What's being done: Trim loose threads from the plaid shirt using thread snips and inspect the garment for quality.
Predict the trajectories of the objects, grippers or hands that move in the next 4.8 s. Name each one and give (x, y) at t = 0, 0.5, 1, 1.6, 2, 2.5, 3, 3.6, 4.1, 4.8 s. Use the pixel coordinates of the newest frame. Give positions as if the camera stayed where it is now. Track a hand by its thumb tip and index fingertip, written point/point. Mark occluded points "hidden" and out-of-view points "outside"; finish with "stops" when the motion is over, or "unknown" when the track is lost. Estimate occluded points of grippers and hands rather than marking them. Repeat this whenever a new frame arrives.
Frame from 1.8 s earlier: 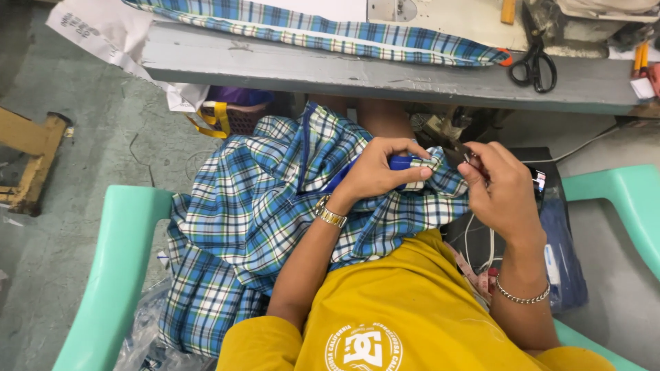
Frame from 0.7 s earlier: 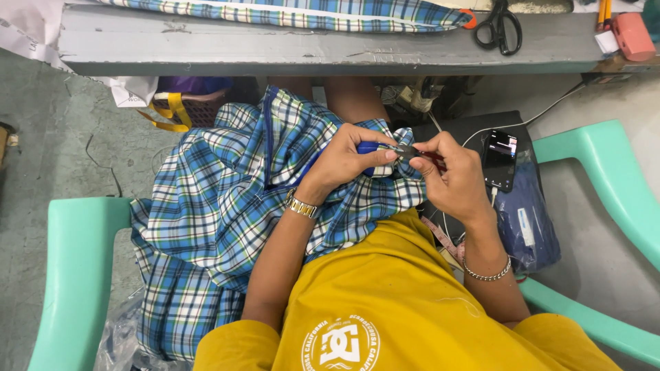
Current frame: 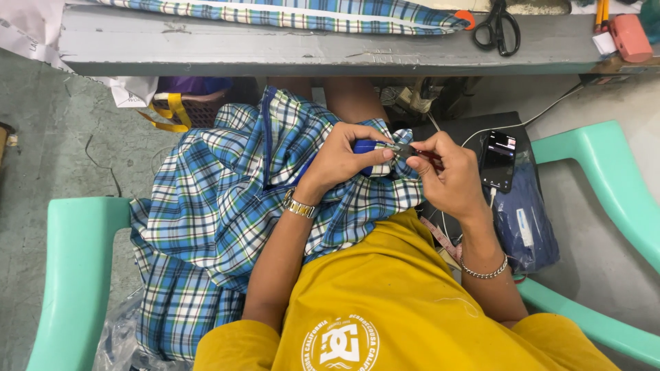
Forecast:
red-handled thread snips: (416, 153) (414, 156) (413, 158) (411, 160) stops
left hand: (396, 153)/(398, 144) (397, 159)/(397, 153) (397, 162)/(400, 156) (397, 168)/(399, 162) (397, 170)/(398, 164) (393, 169)/(392, 164) stops
right hand: (408, 157)/(416, 151) (406, 160)/(415, 155) (405, 163)/(414, 157) (402, 163)/(411, 158) stops

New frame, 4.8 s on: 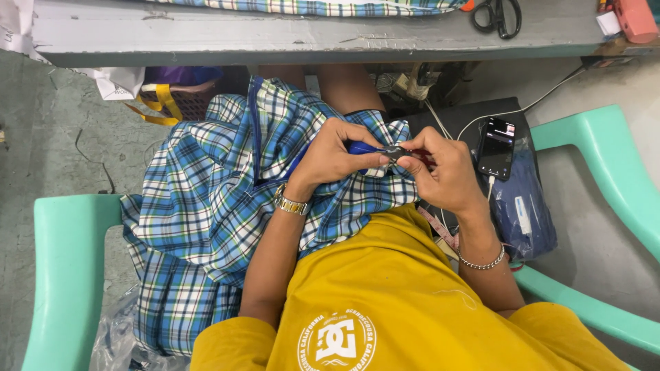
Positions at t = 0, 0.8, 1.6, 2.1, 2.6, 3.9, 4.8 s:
red-handled thread snips: (407, 155) (405, 156) (406, 155) (409, 156) (407, 158) (418, 149) (420, 148)
left hand: (389, 162)/(389, 154) (389, 165)/(388, 160) (393, 164)/(389, 160) (395, 162)/(389, 160) (384, 165)/(386, 163) (377, 127)/(375, 144) (392, 150)/(394, 141)
right hand: (399, 157)/(406, 150) (394, 160)/(404, 154) (395, 159)/(405, 156) (396, 155)/(406, 155) (393, 162)/(404, 156) (392, 158)/(402, 146) (408, 152)/(415, 138)

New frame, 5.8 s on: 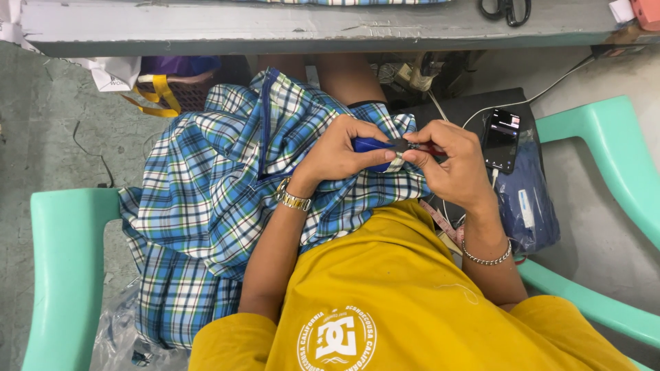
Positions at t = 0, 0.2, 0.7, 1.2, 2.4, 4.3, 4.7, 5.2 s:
blue plaid shirt: (252, 181) (251, 181) (250, 181) (251, 181) (253, 181) hidden (391, 136) (243, 201)
red-handled thread snips: (415, 147) (413, 148) (411, 145) (408, 144) (405, 145) hidden hidden (456, 162)

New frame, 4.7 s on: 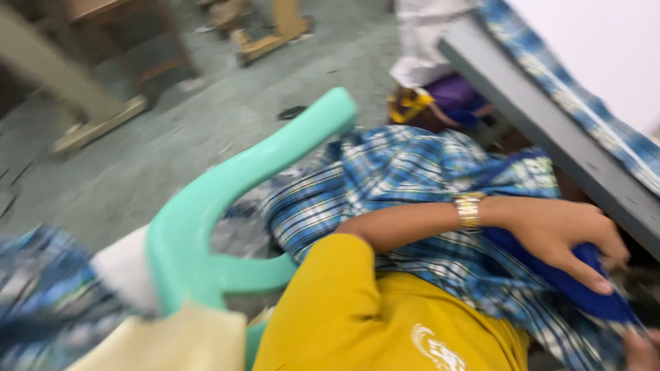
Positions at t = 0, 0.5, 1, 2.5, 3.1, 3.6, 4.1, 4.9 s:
blue plaid shirt: (418, 185) (285, 251) (291, 260) stops
red-handled thread snips: hidden (503, 238) (463, 228) (455, 229) stops
left hand: (611, 291)/(588, 265) (432, 205)/(424, 204) (434, 226)/(442, 220) (438, 233)/(445, 233) (442, 232)/(447, 229) (442, 234)/(445, 231) (442, 235)/(445, 232) (439, 234)/(436, 233)
right hand: (625, 318)/(629, 320) (501, 256)/(501, 219) (453, 235)/(461, 220) (447, 231)/(451, 224) stops

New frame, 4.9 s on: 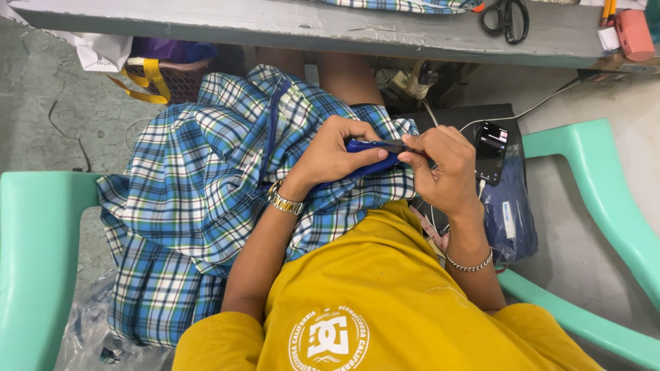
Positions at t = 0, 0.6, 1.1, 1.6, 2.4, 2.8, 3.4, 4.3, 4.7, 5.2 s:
red-handled thread snips: (402, 146) (410, 143) (414, 147) (416, 151) (422, 151) (450, 144) (411, 140) (408, 144) stops
long plaid fabric strip: (397, 4) (397, 4) (272, 29) outside (106, 10) stops
left hand: (389, 150)/(387, 149) (382, 143)/(387, 124) (327, 55)/(336, 71) outside (399, 48)/(398, 57) (390, 134)/(392, 119) (391, 147)/(392, 136) (392, 153)/(388, 145) stops
right hand: (396, 151)/(405, 146) (395, 152)/(407, 131) (395, 149)/(407, 120) (397, 152)/(405, 129) (401, 144)/(406, 129) (426, 142)/(445, 128) (400, 146)/(415, 135) (398, 148)/(410, 142) stops

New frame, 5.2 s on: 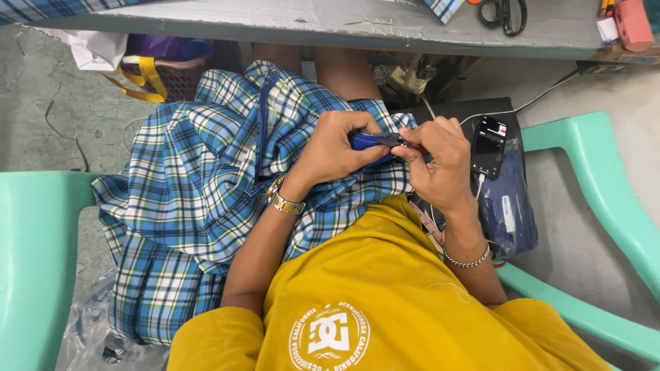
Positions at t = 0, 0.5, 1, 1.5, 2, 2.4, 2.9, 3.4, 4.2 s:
blue plaid shirt: (240, 179) (239, 179) (240, 179) (240, 180) (240, 179) (240, 179) (242, 181) (247, 183) (227, 209)
red-handled thread snips: (400, 141) (398, 140) (395, 141) (394, 143) (394, 144) (396, 144) (468, 116) (436, 133) (295, 86)
left hand: (385, 148)/(384, 141) (381, 144)/(386, 140) (381, 145)/(385, 142) (379, 145)/(385, 142) (380, 147)/(384, 143) (383, 149)/(386, 144) (308, 79)/(339, 42) (349, 126)/(336, 123) (256, 88)/(263, 91)
right hand: (391, 145)/(402, 137) (388, 147)/(401, 138) (388, 148)/(398, 138) (385, 149)/(397, 141) (384, 150)/(397, 139) (387, 147)/(398, 141) (451, 114)/(460, 102) (416, 138)/(430, 142) (285, 110)/(294, 79)

